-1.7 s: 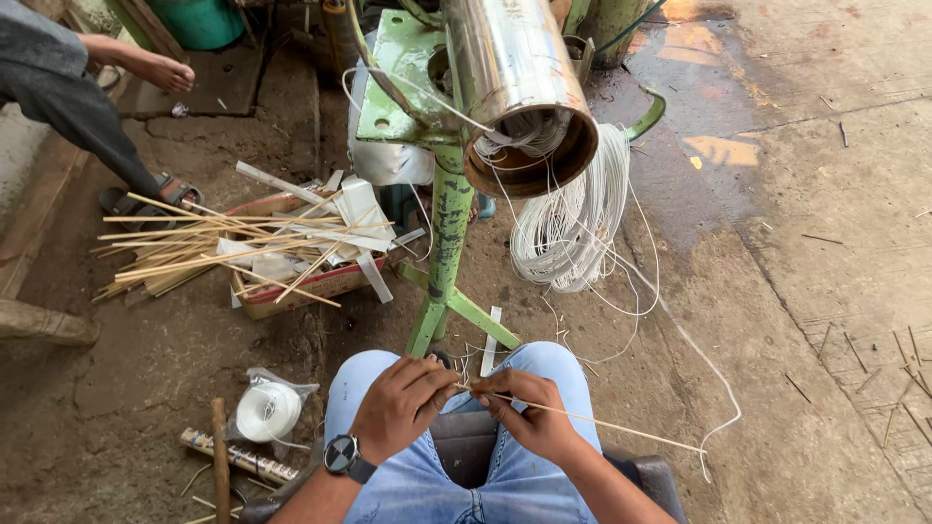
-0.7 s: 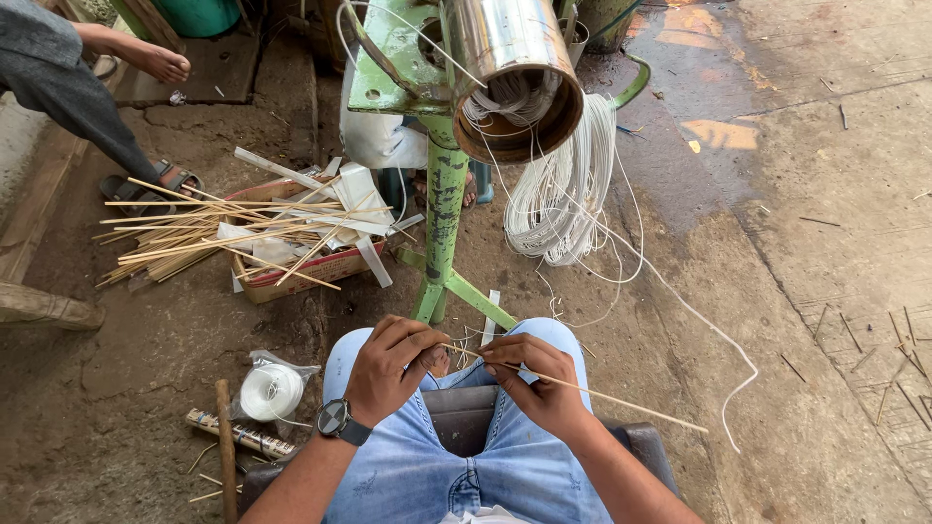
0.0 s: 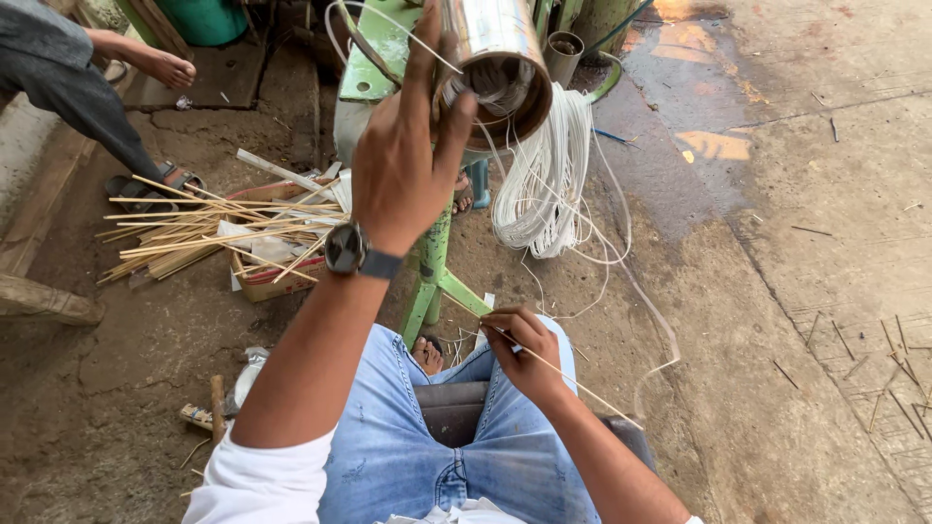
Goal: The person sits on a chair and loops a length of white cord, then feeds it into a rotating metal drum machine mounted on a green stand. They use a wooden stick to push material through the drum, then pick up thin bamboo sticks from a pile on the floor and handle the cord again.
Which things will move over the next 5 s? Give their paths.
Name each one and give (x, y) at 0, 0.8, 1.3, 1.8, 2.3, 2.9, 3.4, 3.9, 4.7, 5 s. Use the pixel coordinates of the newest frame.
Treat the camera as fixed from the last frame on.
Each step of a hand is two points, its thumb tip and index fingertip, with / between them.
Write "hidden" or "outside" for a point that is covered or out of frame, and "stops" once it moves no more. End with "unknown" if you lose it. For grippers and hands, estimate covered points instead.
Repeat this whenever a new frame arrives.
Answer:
thin bamboo stick: (546, 364) (537, 369) (568, 386) (676, 401) (574, 246) (539, 244) (559, 236) (570, 242) (605, 230) (660, 271)
left hand: (466, 108)/(416, 27) (427, 135)/(407, 73) (438, 104)/(403, 45) (457, 104)/(420, 44) (436, 116)/(385, 57) (438, 116)/(385, 62) (440, 118)/(386, 63) (435, 119)/(384, 65) (441, 124)/(383, 63) (449, 193)/(443, 166)
right hand: (487, 330)/(486, 322) (487, 343)/(485, 331) (494, 332)/(492, 321) (580, 307)/(583, 303) (480, 133)/(490, 133) (460, 121)/(474, 128) (472, 117)/(482, 131) (475, 122)/(487, 137) (520, 155)/(526, 160) (584, 231)/(600, 232)

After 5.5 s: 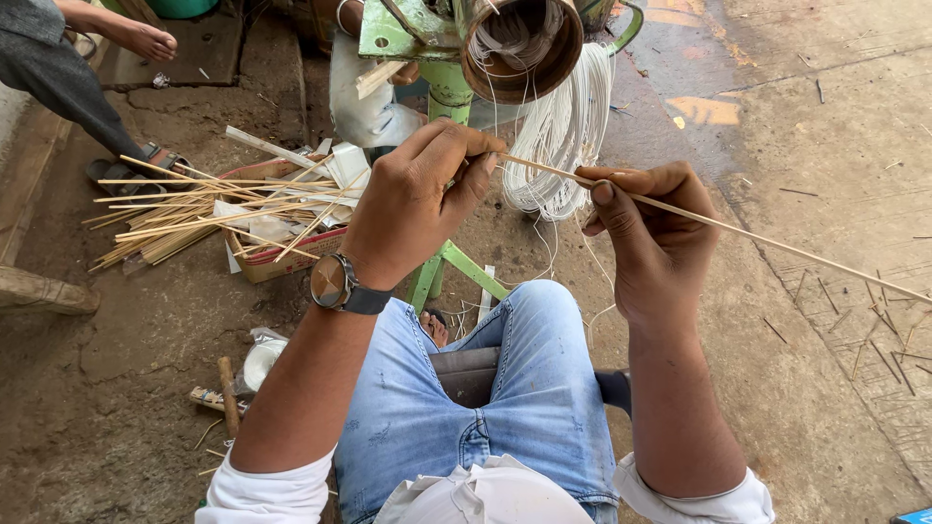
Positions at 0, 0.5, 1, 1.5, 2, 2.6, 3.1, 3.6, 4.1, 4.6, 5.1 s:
thin bamboo stick: (714, 223) (671, 272) (715, 202) (701, 137) (698, 136) (643, 152) (596, 164) (578, 191) (599, 188) (559, 170) (536, 153)
left hand: (491, 162)/(491, 148) (488, 150)/(473, 153) (491, 121)/(461, 130) (578, 122)/(531, 138) (542, 140)/(523, 149) (503, 137)/(500, 140) (502, 149)/(498, 150) (497, 139)/(489, 135) (499, 139)/(489, 54) (495, 141)/(486, 102) (495, 146)/(484, 146)
right hand: (609, 187)/(624, 185) (575, 210)/(588, 213) (624, 117)/(636, 128) (584, 53)/(589, 58) (565, 47)/(566, 50) (548, 57)/(562, 73) (507, 66)/(506, 40) (519, 52)/(516, 36) (539, 83)/(551, 99) (526, 80)/(534, 88) (525, 69)/(527, 76)

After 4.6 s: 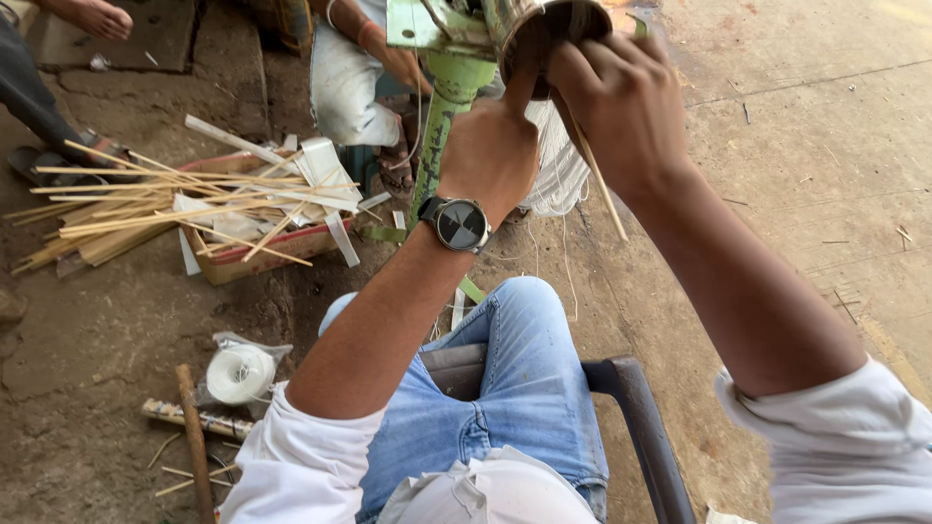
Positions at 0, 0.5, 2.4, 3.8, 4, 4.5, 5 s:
thin bamboo stick: (594, 167) (571, 150) hidden hidden hidden hidden hidden
loose white cord strand: (566, 262) (566, 262) (566, 262) (615, 146) (721, 68) (720, 65) (527, 71)
left hand: (516, 138)/(509, 98) (515, 143)/(503, 142) (513, 144)/(489, 139) (473, 53)/(449, 112) (469, 63)/(469, 98) (466, 56)/(430, 45) (469, 57)/(434, 49)

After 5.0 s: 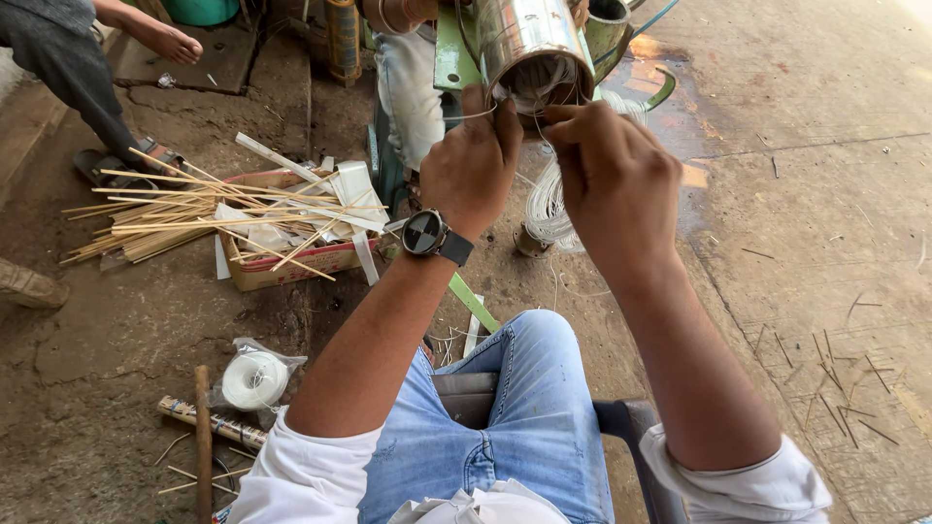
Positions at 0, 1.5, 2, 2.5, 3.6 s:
loose white cord strand: (561, 121) (791, 135) (837, 179) (846, 160) (840, 255)
left hand: (509, 107)/(477, 98) (510, 114)/(484, 109) (511, 112)/(485, 116) (503, 119)/(487, 111) (508, 120)/(498, 116)
right hand: (552, 130)/(566, 139) (541, 125)/(537, 115) (543, 118)/(539, 101) (537, 114)/(534, 100) (537, 153)/(535, 120)

